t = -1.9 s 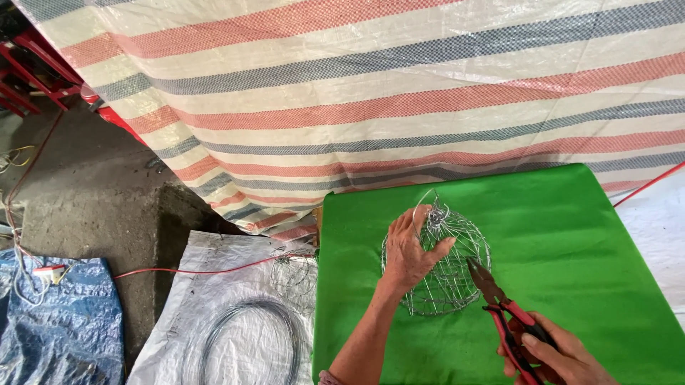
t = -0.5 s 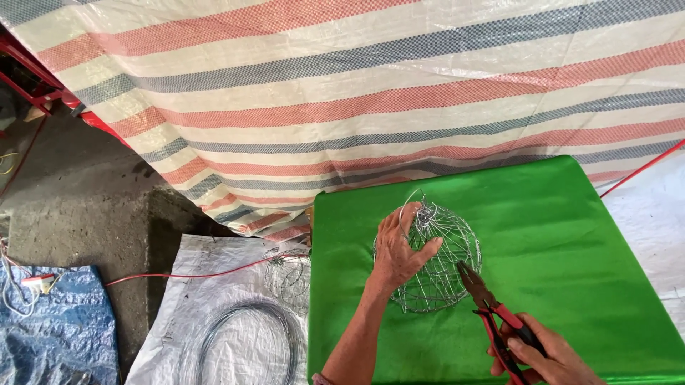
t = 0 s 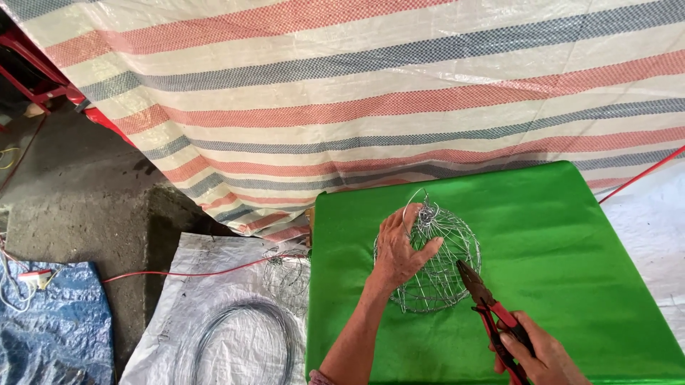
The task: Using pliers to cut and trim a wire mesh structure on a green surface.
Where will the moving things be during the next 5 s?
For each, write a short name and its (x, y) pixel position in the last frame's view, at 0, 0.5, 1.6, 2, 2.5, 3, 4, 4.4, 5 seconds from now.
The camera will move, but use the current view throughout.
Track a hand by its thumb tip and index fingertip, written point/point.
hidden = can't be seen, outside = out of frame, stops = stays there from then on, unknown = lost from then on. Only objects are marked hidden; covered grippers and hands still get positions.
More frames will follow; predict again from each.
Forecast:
red and black pliers: (487, 304) (495, 311) (474, 307) (474, 314) (471, 308) (476, 307) (507, 286) (513, 286) (501, 296)
dome-shaped wire mesh cage with hook: (428, 260) (426, 259) (426, 258) (426, 256) (425, 257) (427, 258) (428, 254) (424, 246) (429, 250)
left hand: (440, 238)/(422, 207) (440, 236)/(422, 204) (440, 238)/(420, 204) (441, 238)/(420, 203) (439, 240)/(420, 204) (440, 239)/(422, 204) (437, 241)/(409, 218) (426, 232)/(408, 207) (422, 230)/(416, 205)
right hand: (503, 336)/(492, 334) (516, 347)/(499, 330) (484, 344)/(481, 333) (492, 352)/(476, 338) (486, 343)/(469, 327) (492, 342)/(477, 336) (518, 321)/(503, 310) (524, 320)/(508, 309) (516, 341)/(500, 315)

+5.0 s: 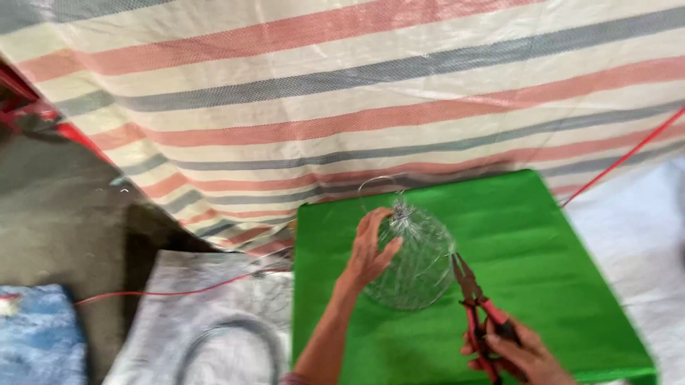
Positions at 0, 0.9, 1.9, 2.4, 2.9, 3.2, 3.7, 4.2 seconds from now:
red and black pliers: (475, 299) (480, 278) (474, 278) (483, 276) (467, 272) (465, 272) stops
left hand: (399, 238)/(393, 215) (414, 234)/(393, 214) stops
right hand: (490, 342)/(475, 318) (502, 297)/(487, 294) (490, 292)/(484, 304) (505, 298)/(491, 291) (484, 292)/(476, 294) (479, 298)/(480, 301) (484, 297)/(470, 294) (479, 290)/(468, 284)

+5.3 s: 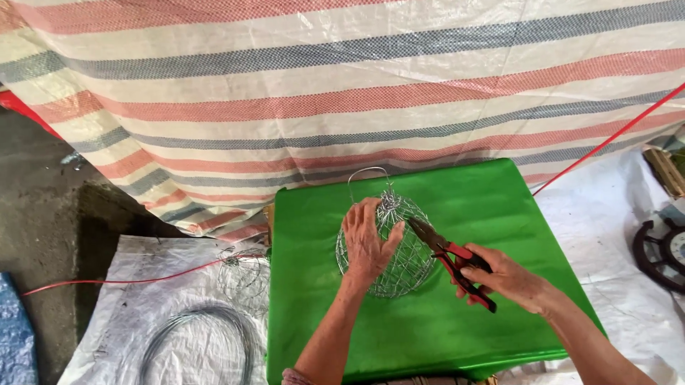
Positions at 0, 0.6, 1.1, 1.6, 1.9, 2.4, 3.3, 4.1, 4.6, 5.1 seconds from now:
red and black pliers: (443, 248) (441, 249) (437, 252) (469, 241) (462, 207) (441, 197) (434, 224) (440, 274) (436, 273) (432, 276)
left hand: (400, 224)/(380, 203) (400, 222)/(383, 202) (399, 223)/(382, 203) (398, 232)/(364, 205) (386, 236)/(363, 226) (390, 225)/(374, 217) (370, 215)/(372, 209) (404, 220)/(380, 198) stops
right hand: (460, 273)/(449, 263) (457, 271)/(451, 269) (451, 277)/(443, 275) (477, 268)/(468, 265) (459, 229)/(457, 225) (442, 215)/(443, 209) (432, 251)/(429, 245) (451, 299)/(438, 281) (449, 297)/(433, 281) (444, 301)/(435, 295)

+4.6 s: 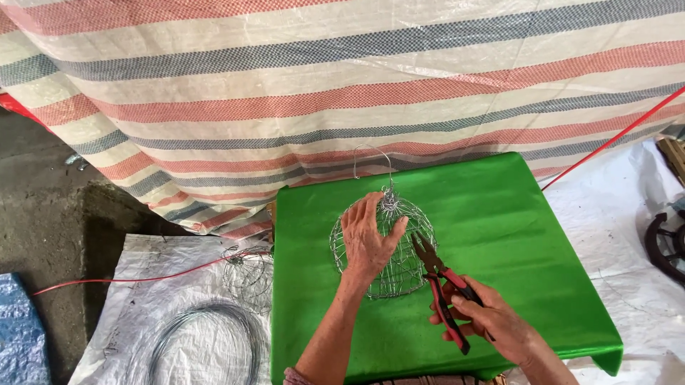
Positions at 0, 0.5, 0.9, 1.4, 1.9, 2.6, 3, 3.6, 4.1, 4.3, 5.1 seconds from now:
red and black pliers: (438, 273) (435, 275) (432, 275) (440, 268) (437, 265) (426, 269) (436, 281) (430, 281) (428, 284) (426, 283) (426, 278)
right hand: (451, 298)/(435, 281) (447, 300)/(437, 295) (441, 302)/(431, 290) (456, 294)/(439, 279) (452, 289)/(436, 279) (434, 299)/(423, 287) (451, 310)/(434, 288) (444, 311)/(426, 292) (441, 314)/(428, 298) (436, 317)/(424, 303) (435, 310)/(426, 301)

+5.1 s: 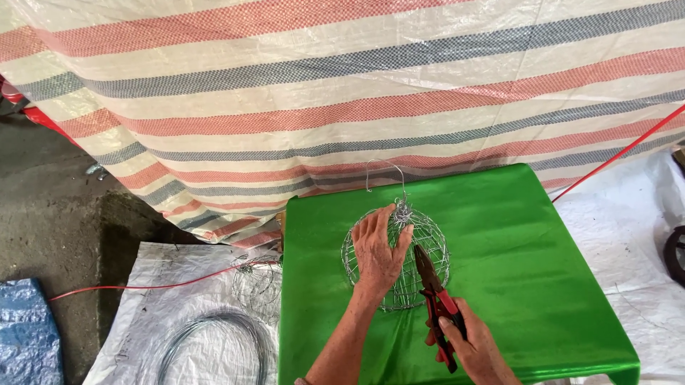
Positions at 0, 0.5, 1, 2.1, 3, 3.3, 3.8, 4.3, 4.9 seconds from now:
red and black pliers: (432, 288) (445, 288) (472, 273) (469, 284) (456, 282) (441, 278) (430, 276) (432, 279) (437, 273)
dome-shaped wire mesh cage with hook: (396, 259) (395, 258) (395, 260) (395, 258) (391, 246) (388, 250) stops
left hand: (409, 228)/(393, 207) (406, 226)/(392, 206) (401, 226)/(391, 206) (414, 238)/(376, 206) (393, 230)/(382, 191) (392, 228)/(381, 192) (397, 218)/(384, 199) (398, 220)/(386, 202) (397, 219)/(387, 204)
right hand: (441, 319)/(432, 311) (460, 319)/(444, 297) (482, 303)/(466, 290) (475, 312)/(464, 296) (468, 317)/(454, 297) (449, 310)/(438, 293) (444, 306)/(425, 292) (446, 306)/(429, 287) (460, 297)/(439, 286)

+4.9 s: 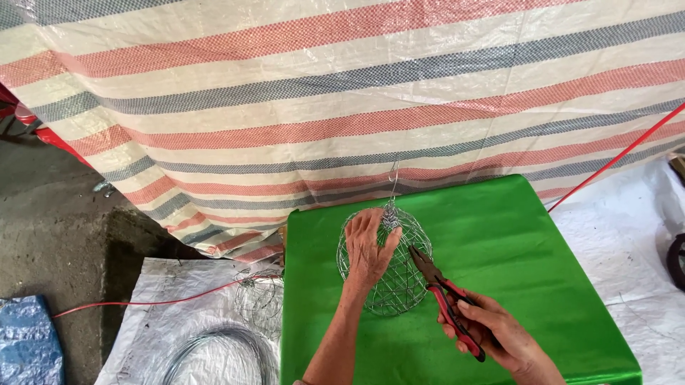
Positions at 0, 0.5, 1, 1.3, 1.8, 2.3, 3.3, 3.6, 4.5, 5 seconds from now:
red and black pliers: (437, 282) (427, 283) (437, 280) (427, 283) (425, 280) (431, 278) (427, 282) (427, 283) (431, 277) (462, 293)
left hand: (396, 230)/(386, 215) (396, 229)/(386, 215) (397, 229)/(387, 217) (396, 229)/(384, 212) (400, 235)/(386, 213) (400, 235)/(386, 215) (400, 235)/(387, 216) (400, 235)/(388, 215) (400, 234)/(387, 213) (396, 244)/(367, 223)
right hand: (460, 306)/(440, 296) (441, 311)/(429, 297) (453, 303)/(443, 306) (441, 313)/(430, 297) (438, 310)/(424, 299) (443, 305)/(435, 300) (438, 311)/(428, 300) (438, 311)/(427, 297) (445, 307)/(439, 299) (473, 321)/(461, 307)

